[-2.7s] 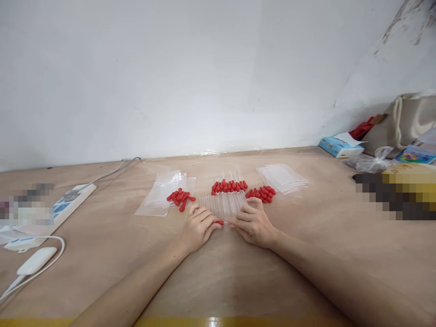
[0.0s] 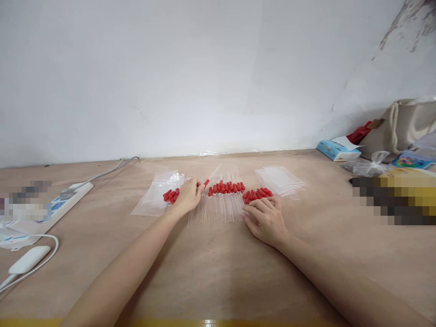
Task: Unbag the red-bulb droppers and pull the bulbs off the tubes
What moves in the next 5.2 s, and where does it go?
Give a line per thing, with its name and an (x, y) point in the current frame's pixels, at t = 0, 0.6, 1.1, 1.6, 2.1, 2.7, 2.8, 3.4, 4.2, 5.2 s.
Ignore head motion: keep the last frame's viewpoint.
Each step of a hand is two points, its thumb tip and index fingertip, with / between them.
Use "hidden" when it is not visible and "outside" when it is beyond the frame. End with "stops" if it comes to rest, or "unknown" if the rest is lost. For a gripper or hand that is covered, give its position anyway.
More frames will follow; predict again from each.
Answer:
red rubber bulb: (206, 183) (218, 221) (219, 232) (218, 234) (164, 186) hidden hidden hidden hidden hidden
clear dropper tube: (215, 173) (231, 223) (230, 232) (229, 235) (241, 204) hidden hidden hidden hidden hidden
red rubber bulb: hidden hidden hidden hidden hidden hidden hidden (209, 188) (219, 222) (195, 202)
clear dropper tube: hidden hidden hidden hidden hidden hidden hidden (213, 179) (232, 223) (240, 210)
left hand: (202, 185)/(201, 190) (213, 225)/(214, 222) (218, 232)/(217, 234) (213, 233)/(215, 235) (163, 189)/(164, 182) (173, 185)/(174, 184) (182, 187)/(182, 186) (208, 190)/(205, 195) (213, 226)/(218, 220) (189, 208)/(195, 199)
right hand: (245, 213)/(243, 208) (234, 224)/(230, 219) (236, 232)/(230, 229) (244, 234)/(231, 235) (248, 211)/(241, 204) (215, 207)/(220, 208) (211, 209)/(219, 209) (243, 212)/(245, 209) (234, 224)/(230, 218) (250, 215)/(242, 208)

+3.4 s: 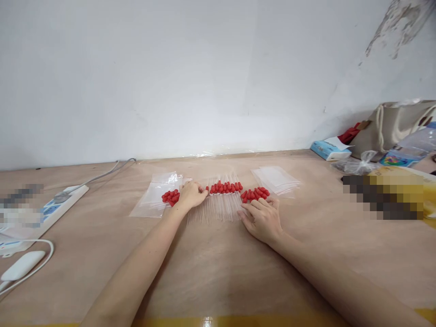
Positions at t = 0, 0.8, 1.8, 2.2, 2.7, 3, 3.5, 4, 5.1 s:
red rubber bulb: (207, 189) (218, 222) (194, 203) (167, 186) hidden hidden hidden hidden hidden
clear dropper tube: (211, 180) (230, 223) (238, 209) (232, 202) hidden hidden hidden hidden hidden
red rubber bulb: hidden hidden hidden hidden hidden hidden hidden (208, 184) (221, 228)
clear dropper tube: hidden hidden hidden hidden hidden hidden hidden (215, 177) (231, 230)
left hand: (206, 191)/(203, 196) (212, 226)/(216, 220) (188, 209)/(194, 199) (166, 187)/(166, 186) (209, 231)/(207, 199) (209, 226)/(214, 203) (215, 191)/(211, 189) (207, 186)/(206, 189) (221, 230)/(223, 228)
right hand: (241, 211)/(243, 209) (232, 224)/(228, 218) (247, 214)/(240, 207) (231, 201)/(230, 204) (210, 210)/(215, 208) (213, 211)/(217, 206) (251, 217)/(251, 218) (250, 216)/(251, 218) (236, 231)/(232, 229)

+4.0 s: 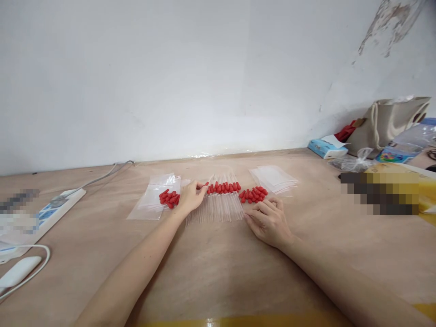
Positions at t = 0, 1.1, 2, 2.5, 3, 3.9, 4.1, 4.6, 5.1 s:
red rubber bulb: (206, 184) (219, 228) (195, 212) (165, 186) hidden hidden hidden hidden hidden
clear dropper tube: (213, 177) (229, 230) (242, 209) (217, 200) hidden hidden hidden hidden hidden
red rubber bulb: hidden hidden hidden hidden hidden (209, 188) (202, 183) (214, 220) (219, 228)
clear dropper tube: hidden hidden hidden hidden hidden hidden (203, 173) (230, 223) (229, 229)
left hand: (206, 187)/(204, 189) (220, 230)/(221, 228) (190, 216)/(197, 209) (167, 185)/(165, 182) (167, 189)/(166, 191) (210, 190)/(205, 195) (204, 185)/(201, 191) (209, 224)/(209, 224) (220, 231)/(220, 229)
right hand: (249, 215)/(249, 218) (234, 231)/(231, 229) (252, 219)/(243, 210) (218, 200)/(217, 202) (204, 218)/(212, 210) (242, 218)/(245, 226) (243, 216)/(245, 223) (234, 226)/(231, 210) (232, 230)/(229, 228)

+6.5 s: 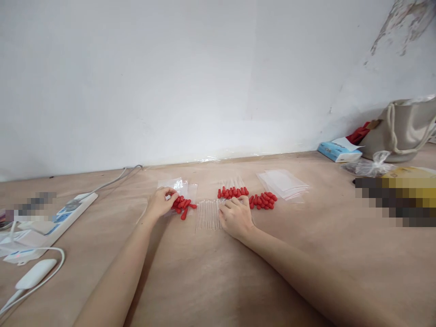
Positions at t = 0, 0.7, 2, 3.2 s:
red rubber bulb: hidden hidden (223, 187) (225, 239)
clear dropper tube: hidden hidden (227, 178) (234, 239)
left hand: (178, 194)/(177, 194) (185, 189)/(184, 190) (221, 188)/(219, 193) (224, 239)/(224, 240)
right hand: (221, 210)/(223, 213) (218, 236)/(217, 204) (251, 218)/(249, 212) (240, 239)/(236, 237)

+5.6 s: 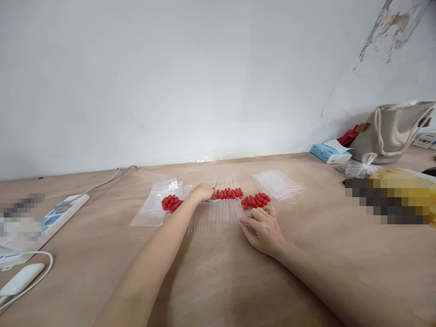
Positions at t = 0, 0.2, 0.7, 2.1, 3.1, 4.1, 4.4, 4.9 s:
red rubber bulb: (213, 190) (207, 185) (218, 225) (215, 235) (171, 191) hidden hidden hidden
clear dropper tube: hidden (214, 174) (229, 228) (227, 236) (219, 208) hidden hidden hidden
red rubber bulb: hidden (216, 195) (216, 195) (216, 195) (216, 195) (216, 195) (216, 205) (215, 224)
left hand: (214, 189)/(211, 195) (206, 191)/(206, 193) (208, 228)/(218, 221) (210, 233)/(213, 235) (170, 193)/(168, 193) (212, 193)/(209, 196) (217, 191)/(213, 195) (212, 228)/(217, 221)
right hand: (244, 222)/(242, 222) (246, 220)/(242, 209) (232, 229)/(228, 224) (237, 236)/(229, 234) (217, 212)/(219, 214) (240, 216)/(239, 218) (241, 219)/(239, 220) (234, 229)/(231, 213)

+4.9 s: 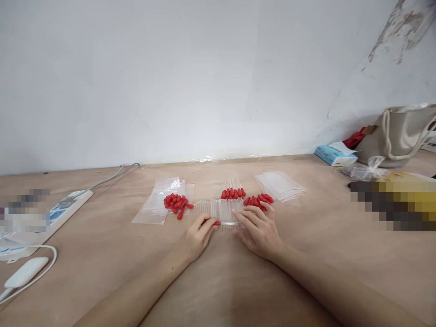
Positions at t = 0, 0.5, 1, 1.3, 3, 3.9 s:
red rubber bulb: (217, 223) (222, 235) (191, 204) (176, 189) hidden hidden
clear dropper tube: (230, 223) (231, 235) (240, 215) (237, 205) hidden hidden
red rubber bulb: hidden hidden hidden hidden (221, 193) (214, 228)
clear dropper tube: hidden hidden hidden hidden (224, 183) (226, 229)
left hand: (213, 227)/(218, 220) (218, 233)/(222, 235) (188, 209)/(193, 204) (175, 194)/(176, 189) (227, 188)/(220, 192) (214, 229)/(214, 229)
right hand: (236, 229)/(233, 213) (234, 235)/(231, 233) (248, 217)/(244, 215) (244, 212)/(236, 205) (222, 223)/(225, 215) (226, 230)/(223, 227)

